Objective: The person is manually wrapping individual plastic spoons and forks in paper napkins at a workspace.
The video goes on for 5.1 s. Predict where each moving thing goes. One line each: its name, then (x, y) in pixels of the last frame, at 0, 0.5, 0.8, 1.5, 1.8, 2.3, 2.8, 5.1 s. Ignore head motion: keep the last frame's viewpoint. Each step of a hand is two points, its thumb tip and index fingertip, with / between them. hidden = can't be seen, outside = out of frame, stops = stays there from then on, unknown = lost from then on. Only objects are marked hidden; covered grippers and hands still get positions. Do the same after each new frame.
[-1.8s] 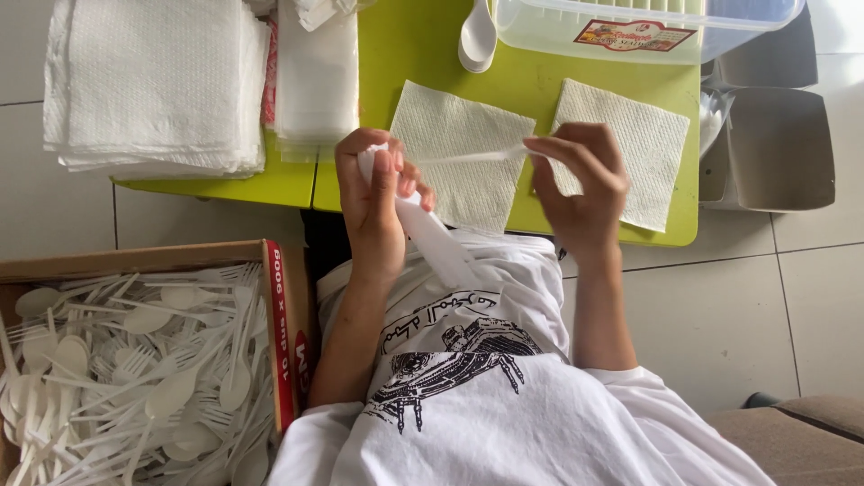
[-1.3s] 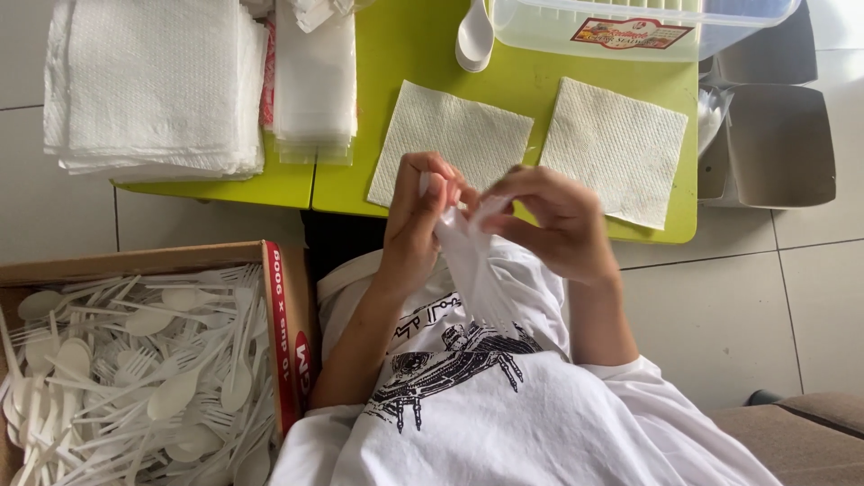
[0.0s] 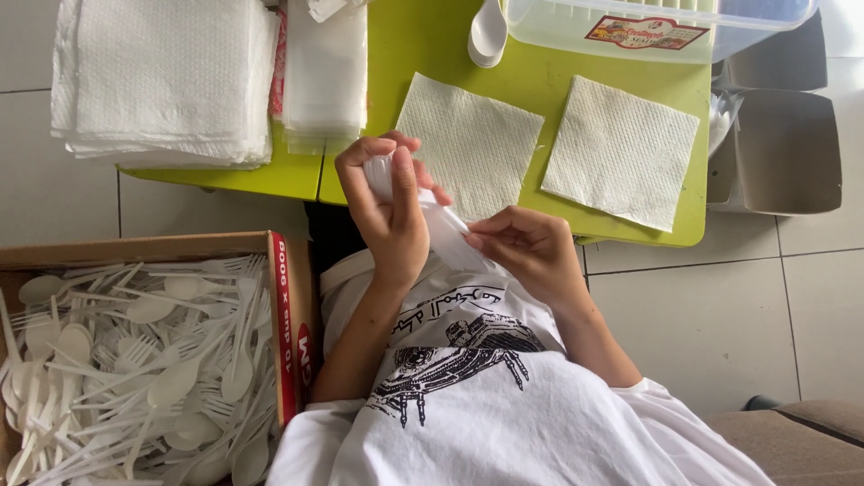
stack of white plastic forks: (432, 216) (429, 229) (436, 225) (455, 118) (403, 72) (407, 69) (422, 70) outside
left hand: (397, 155)/(389, 147) (399, 152)/(399, 141) (418, 158)/(415, 136) (415, 166)/(406, 137) (377, 128)/(374, 142) (369, 111)/(376, 120) (413, 135)/(396, 90) (438, 24)/(447, 34)
right hand: (470, 244)/(469, 230) (459, 274)/(431, 258) (472, 273)/(445, 271) (521, 114)/(508, 75) (465, 19)/(451, 18) outside/(456, 17) (438, 33)/(461, 30) unknown

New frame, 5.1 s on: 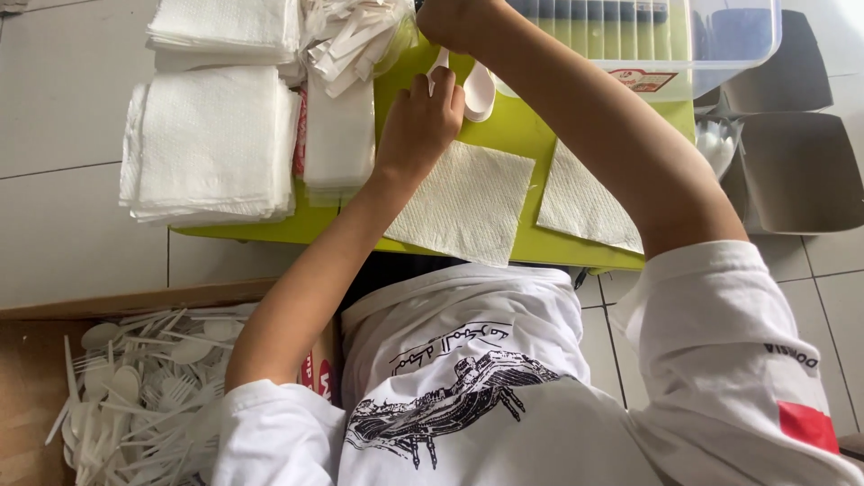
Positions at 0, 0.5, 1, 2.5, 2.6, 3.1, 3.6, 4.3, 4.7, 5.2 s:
stack of white plastic forks: (440, 62) (442, 64) (451, 62) (454, 79) stops
white plastic fork: hidden hidden hidden (418, 41) (410, 58) (428, 59) (434, 32) (422, 35) (439, 42) (497, 74)
white plastic spoon: hidden hidden hidden hidden (504, 64) (486, 70) (481, 81) (489, 70) (479, 76) (514, 99)
left hand: (429, 92)/(437, 99) (413, 109)/(444, 74) (427, 117)/(444, 106) (408, 70)/(415, 66) (397, 69)/(400, 68) (427, 95)/(427, 91) (424, 99)/(423, 95) (405, 89)/(415, 90) (418, 98)/(421, 94) (469, 124)/(461, 99)

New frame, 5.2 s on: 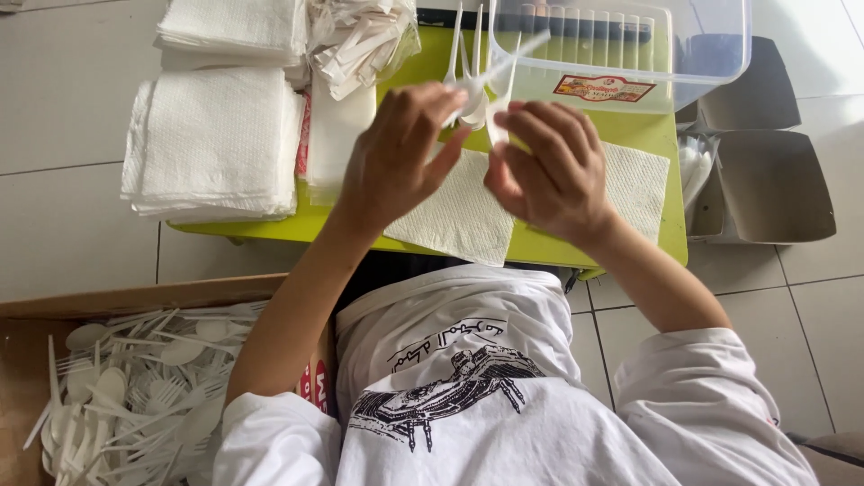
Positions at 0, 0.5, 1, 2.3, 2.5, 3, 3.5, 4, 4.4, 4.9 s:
white plastic fork: (489, 74) (515, 118) (527, 209) (496, 207) (500, 197) (571, 165) (476, 216) (470, 233) stops
white plastic spoon: (505, 97) (488, 207) (513, 222) (501, 209) (505, 201) (566, 160) (476, 217) (473, 234) stops
white paper napkin: (454, 205) (454, 205) (454, 205) (454, 205) (454, 205) (464, 190) stops
left hand: (462, 122)/(456, 96) (467, 166)/(463, 141) (487, 230)/(497, 209) (480, 213)/(491, 188) (487, 212)/(493, 171) (469, 234)/(468, 195) (455, 244)/(457, 234) (438, 240)/(444, 241) (439, 242)/(452, 239) (439, 239)/(444, 241)
right hand: (495, 144)/(499, 145) (503, 214)/(490, 198) (502, 227)/(526, 222) (517, 216)/(500, 195) (525, 208)/(509, 185) (594, 199)/(582, 163) (506, 225)/(501, 183) (501, 237)/(493, 227) (519, 231)/(514, 229) (528, 225)/(513, 224)

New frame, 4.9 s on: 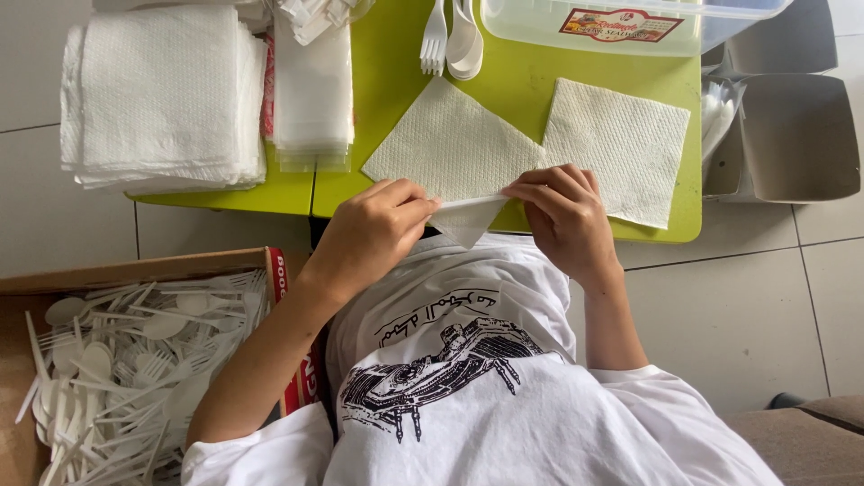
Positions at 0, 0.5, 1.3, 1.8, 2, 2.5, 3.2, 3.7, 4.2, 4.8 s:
white plastic fork: (467, 201) (466, 203) (453, 211) hidden hidden hidden hidden hidden hidden hidden
white plastic spoon: (470, 203) (469, 204) (455, 213) hidden hidden hidden hidden hidden hidden hidden
left hand: (426, 212)/(432, 214) (426, 216)/(431, 218) (419, 228)/(434, 222) (404, 223)/(448, 191) (403, 226)/(439, 211) (423, 243)/(436, 209) (406, 196)/(406, 191) (399, 196)/(403, 178) (390, 180)/(395, 155) (377, 168)/(383, 132)
right hand: (526, 196)/(509, 194) (529, 201)/(508, 200) (473, 223)/(471, 220) (461, 196)/(460, 184) (470, 193)/(469, 181) (474, 228)/(469, 209) (485, 204)/(464, 191) (483, 200)/(478, 197) (492, 197)/(488, 191) (496, 200)/(491, 196)

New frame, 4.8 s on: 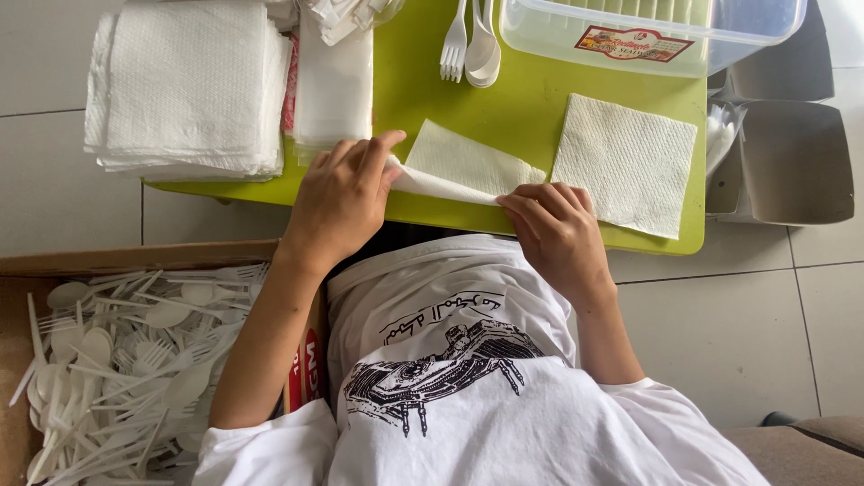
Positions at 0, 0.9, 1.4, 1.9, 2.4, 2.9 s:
white paper napkin: (462, 167) (454, 183) (452, 186) (442, 190) (452, 175) (440, 179)
left hand: (395, 172)/(402, 138) (388, 183)/(388, 168) (404, 211)/(388, 178) (408, 181)/(382, 162) (360, 151)/(378, 135) (383, 157)/(372, 168)
right hand: (508, 209)/(503, 205) (517, 202)/(511, 201) (512, 204)/(510, 200) (507, 198)/(510, 190) (518, 199)/(520, 184) (506, 206)/(510, 193)

